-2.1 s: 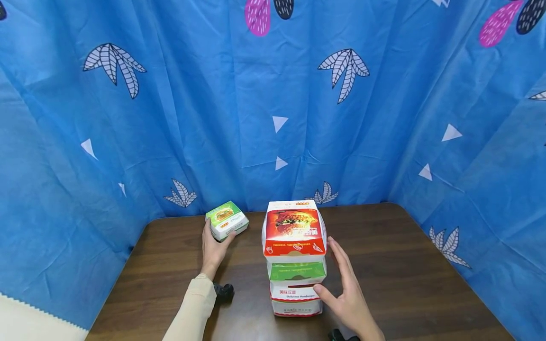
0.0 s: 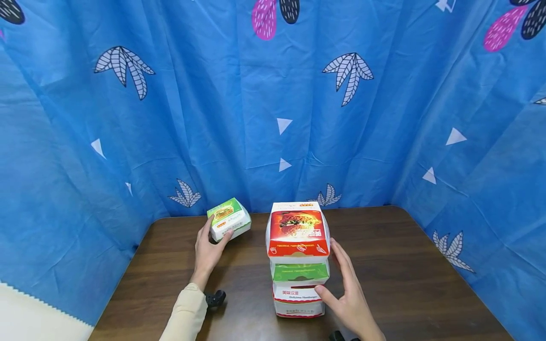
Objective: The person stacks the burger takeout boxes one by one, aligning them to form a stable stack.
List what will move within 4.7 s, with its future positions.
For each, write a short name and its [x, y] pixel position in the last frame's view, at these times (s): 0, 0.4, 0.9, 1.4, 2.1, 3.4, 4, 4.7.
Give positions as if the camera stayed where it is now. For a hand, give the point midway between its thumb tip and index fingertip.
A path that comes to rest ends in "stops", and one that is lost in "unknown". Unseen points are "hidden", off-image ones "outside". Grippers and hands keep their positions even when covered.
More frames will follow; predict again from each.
green and white burger box: [229, 219] [230, 214] [233, 205] [235, 195] [252, 191] [292, 199] [297, 206] [300, 208]
left hand: [219, 224] [220, 220] [221, 212] [222, 203] [236, 200] [277, 206] [283, 211] [280, 215]
right hand: [324, 264] [324, 263] [326, 258] [330, 248] [324, 239] [321, 238] stops

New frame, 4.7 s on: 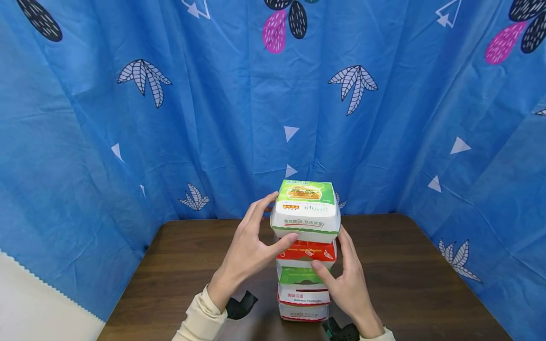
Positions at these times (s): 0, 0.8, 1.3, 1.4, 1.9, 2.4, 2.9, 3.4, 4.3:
left hand: [286, 216] [281, 216] [284, 217] [284, 218] [284, 220] [281, 223] [278, 224] [274, 225] [270, 227]

